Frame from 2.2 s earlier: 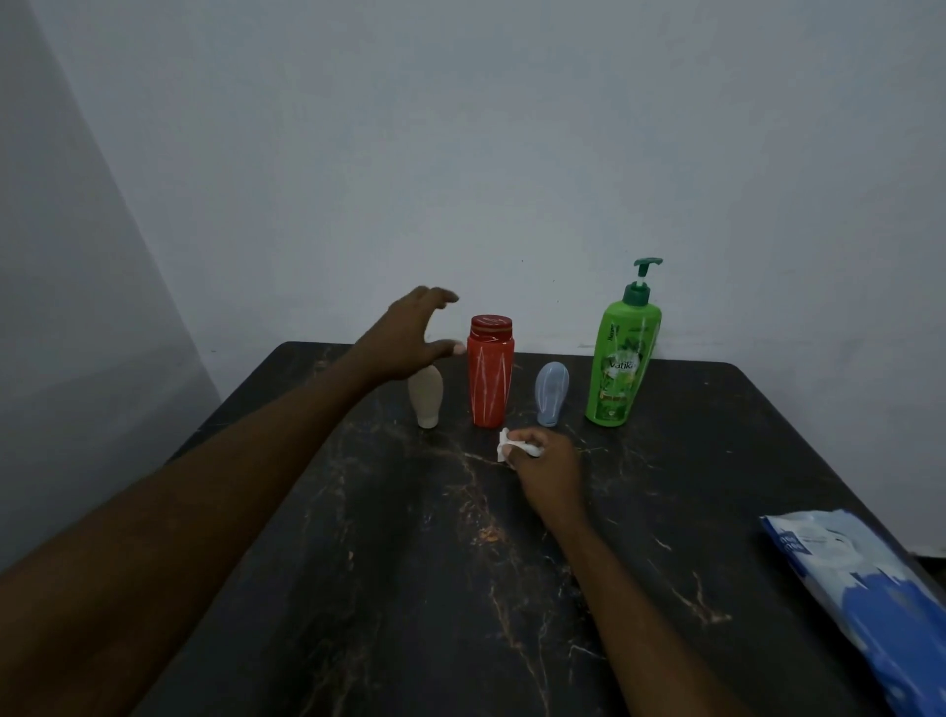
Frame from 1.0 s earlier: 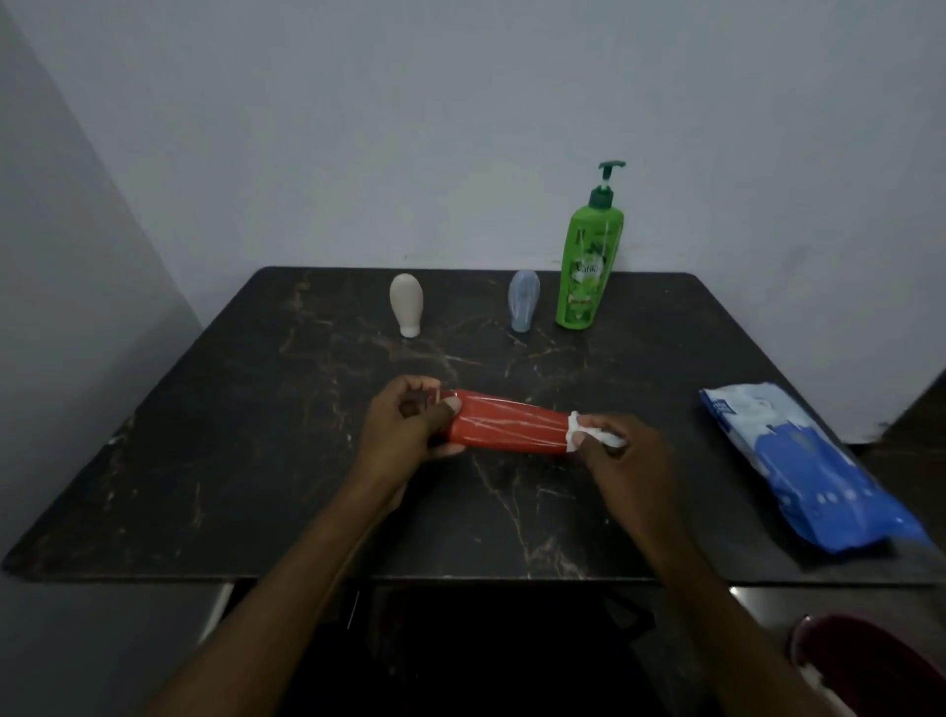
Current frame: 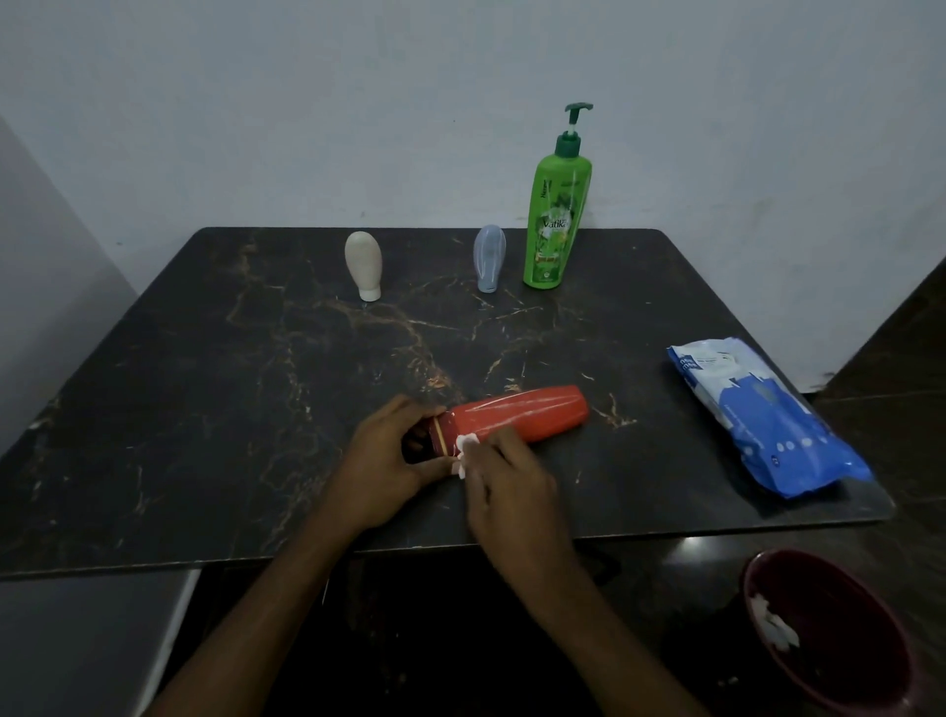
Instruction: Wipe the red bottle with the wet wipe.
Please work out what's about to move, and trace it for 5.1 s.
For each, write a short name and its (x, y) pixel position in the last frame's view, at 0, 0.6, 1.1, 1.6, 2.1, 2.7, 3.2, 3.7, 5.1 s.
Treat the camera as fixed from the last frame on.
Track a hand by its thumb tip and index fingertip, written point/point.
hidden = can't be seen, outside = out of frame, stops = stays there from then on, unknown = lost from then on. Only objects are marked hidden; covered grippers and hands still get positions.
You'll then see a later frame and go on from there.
white wet wipe: (466, 449) (461, 447) (569, 407) (551, 407) (460, 430) (498, 410) (566, 399) (515, 406) (539, 407)
right hand: (473, 461)/(465, 449) (468, 451)/(461, 442) (571, 406)/(568, 397) (556, 406)/(551, 407) (469, 444)/(461, 428) (505, 415)/(498, 397) (570, 418)/(567, 390) (515, 413)/(508, 397) (546, 413)/(536, 397)

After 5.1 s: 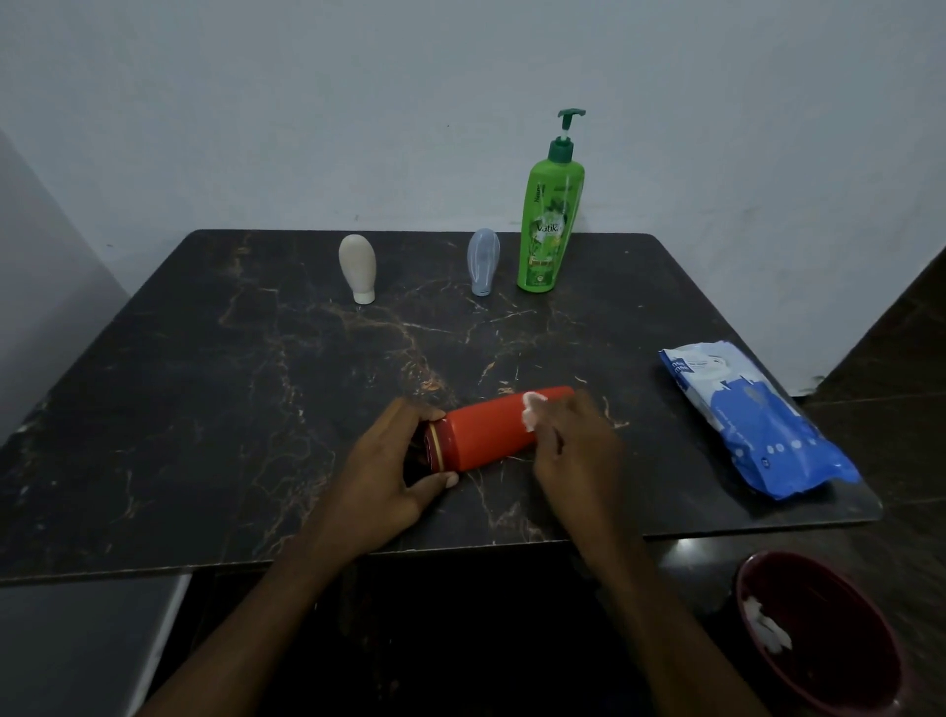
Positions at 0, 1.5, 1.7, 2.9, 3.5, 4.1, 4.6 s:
red shampoo bottle: (495, 429) (474, 443) (547, 425) (506, 438) (500, 421) (499, 424) (495, 432)
white wet wipe: (532, 409) (486, 431) (459, 437) (583, 430) (479, 444) (470, 450) (502, 432)
left hand: (456, 481)/(444, 421) (439, 473)/(450, 433) (436, 473)/(447, 438) (462, 476)/(461, 445) (464, 478)/(447, 410) stops
right hand: (540, 416)/(530, 400) (491, 448)/(480, 426) (468, 463)/(454, 441) (582, 433)/(583, 414) (486, 440)/(482, 419) (477, 457)/(470, 437) (508, 431)/(502, 429)

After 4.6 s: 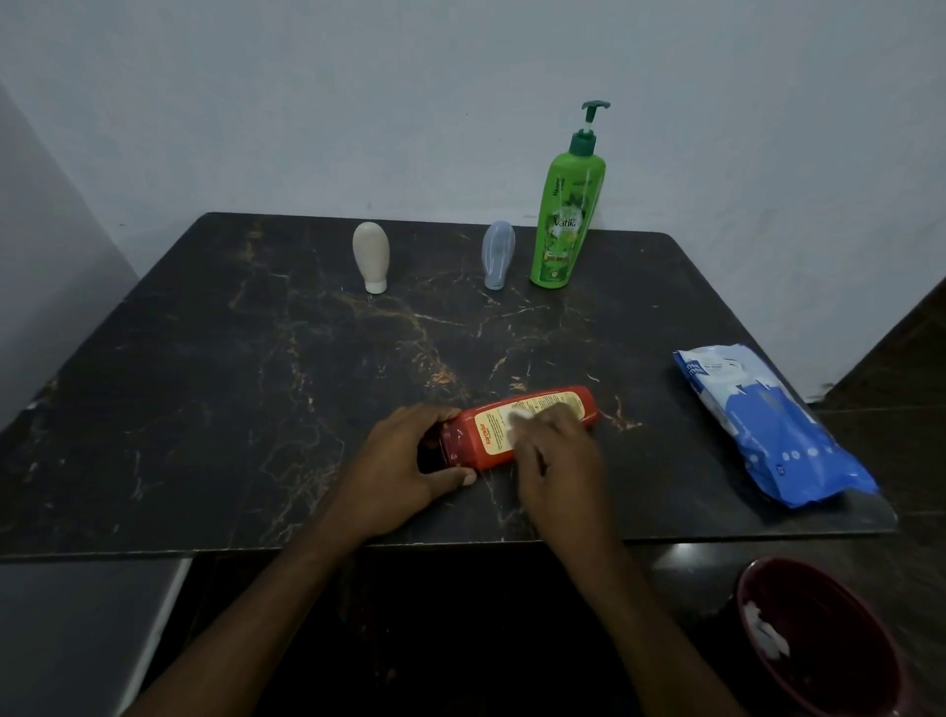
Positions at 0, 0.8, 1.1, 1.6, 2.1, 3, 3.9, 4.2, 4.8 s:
red shampoo bottle: (507, 427) (508, 428) (508, 429) (511, 433) (511, 415) (513, 424) (506, 421) (500, 425) (535, 405)
white wet wipe: (514, 427) (576, 417) (531, 395) (590, 394) (478, 435) (587, 404) (542, 412) (512, 423) (472, 421)
left hand: (473, 475)/(456, 407) (473, 474)/(458, 407) (473, 478)/(461, 411) (470, 477)/(463, 416) (472, 478)/(460, 422) (450, 462)/(459, 423) (449, 463)/(460, 441) (446, 461)/(459, 438) (452, 452)/(451, 407)
right hand: (520, 427)/(513, 424) (579, 424)/(576, 409) (531, 415)/(534, 380) (582, 409)/(589, 386) (488, 457)/(479, 420) (592, 409)/(587, 389) (550, 417)/(540, 401) (527, 439)/(508, 413) (484, 435)/(470, 410)

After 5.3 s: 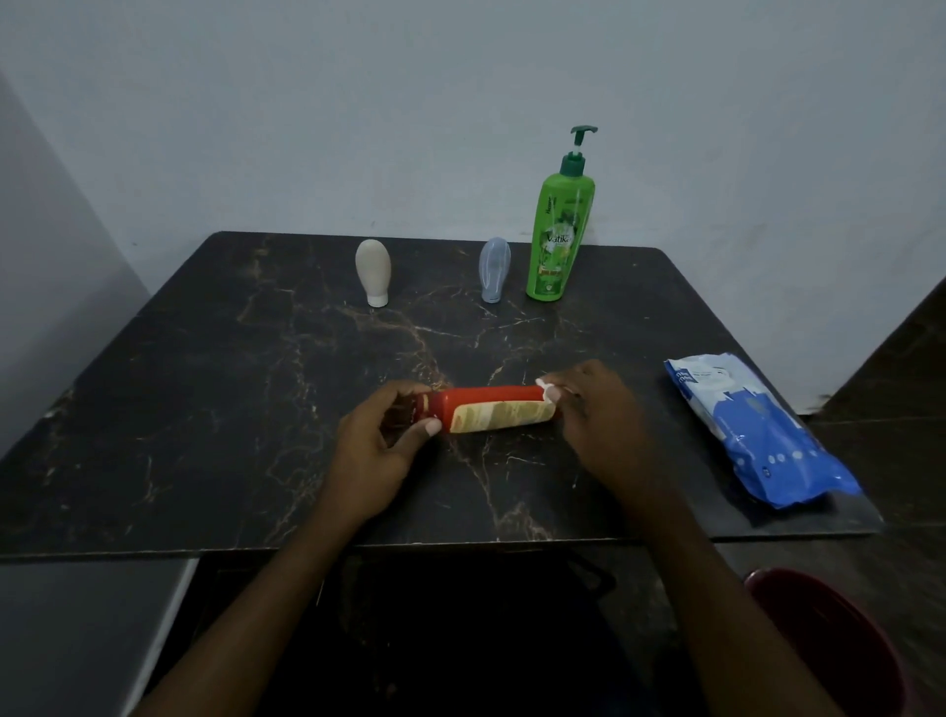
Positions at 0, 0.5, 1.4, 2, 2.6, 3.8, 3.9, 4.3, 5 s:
red shampoo bottle: (480, 408) (463, 432) (484, 426) (485, 428) (484, 425) (513, 440) stops
white wet wipe: (550, 390) (512, 460) (530, 420) (529, 434) (530, 422) (551, 433) (556, 441) (544, 437) (528, 426)
left hand: (433, 422)/(431, 393) (442, 380)/(431, 368) (507, 449)/(468, 402) (510, 450)/(471, 402) (512, 449)/(467, 404) (505, 457)/(492, 417) (506, 455)/(492, 414) (531, 457)/(482, 428) (533, 463)/(487, 429)
right hand: (557, 386)/(543, 374) (501, 451)/(492, 454) (540, 438)/(526, 405) (541, 457)/(524, 427) (535, 446)/(527, 405) (564, 459)/(547, 424) (574, 463)/(556, 435) (551, 450)/(543, 430) (533, 434)/(535, 434)

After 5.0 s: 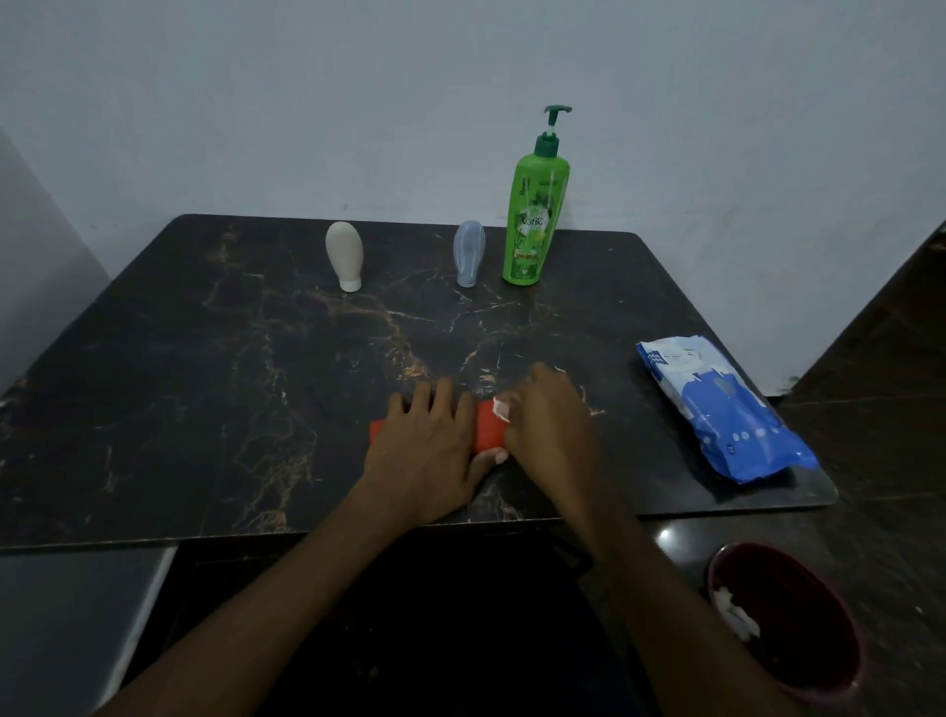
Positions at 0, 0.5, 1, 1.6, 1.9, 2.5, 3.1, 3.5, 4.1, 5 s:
red shampoo bottle: (483, 426) (484, 418) (484, 423) (484, 429) (486, 431) (444, 386) (435, 384) (433, 384) (406, 364) (401, 361)
white wet wipe: (501, 408) (522, 425) (520, 420) (515, 409) (533, 392) (503, 330) (464, 339) (459, 334) (479, 344) (455, 352)
left hand: (505, 445)/(460, 411) (493, 423)/(459, 410) (510, 437)/(460, 407) (517, 454)/(461, 411) (521, 462)/(471, 407) (478, 405)/(430, 361) (456, 401)/(426, 358) (454, 397)/(425, 356) (442, 372)/(417, 357) (389, 326)/(421, 348)
right hand: (507, 416)/(508, 416) (532, 435)/(524, 423) (525, 431)/(516, 417) (521, 418)/(523, 405) (534, 384)/(528, 390) (510, 334)/(500, 312) (470, 343)/(456, 321) (464, 329)/(453, 308) (482, 337)/(471, 321) (467, 366)/(457, 340)

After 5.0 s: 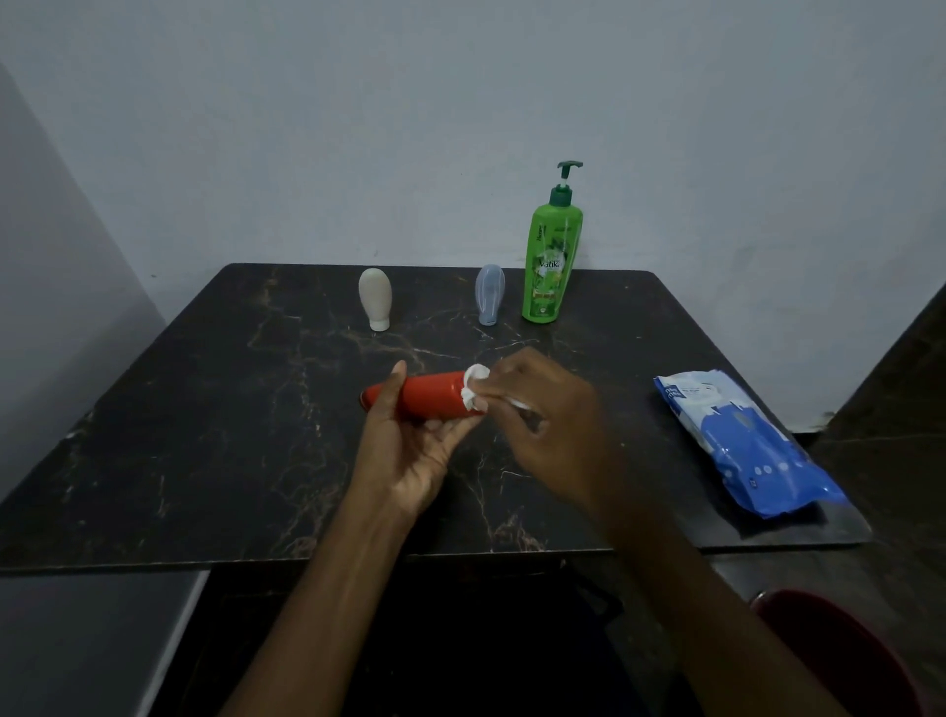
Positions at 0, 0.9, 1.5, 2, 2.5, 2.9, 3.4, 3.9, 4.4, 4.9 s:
red shampoo bottle: (426, 396) (420, 409) (423, 413) (428, 412) (414, 405) (408, 407) (413, 404) (410, 397) (431, 356) (442, 277)
white wet wipe: (476, 387) (476, 400) (480, 406) (474, 396) (518, 393) (493, 402) (465, 414) (502, 407) (497, 389) (501, 343)
left hand: (415, 364)/(444, 384) (419, 376)/(432, 395) (422, 381)/(436, 397) (421, 379)/(442, 396) (406, 374)/(425, 391) (406, 377)/(422, 391) (419, 372)/(429, 393) (439, 368)/(403, 373) (462, 320)/(406, 309) (442, 265)/(439, 224)
right hand: (487, 400)/(478, 376) (481, 402)/(473, 396) (480, 411)/(477, 404) (492, 409)/(469, 379) (520, 390)/(518, 382) (501, 413)/(495, 400) (479, 424)/(464, 414) (500, 409)/(489, 382) (500, 385)/(485, 382) (501, 342)/(495, 333)

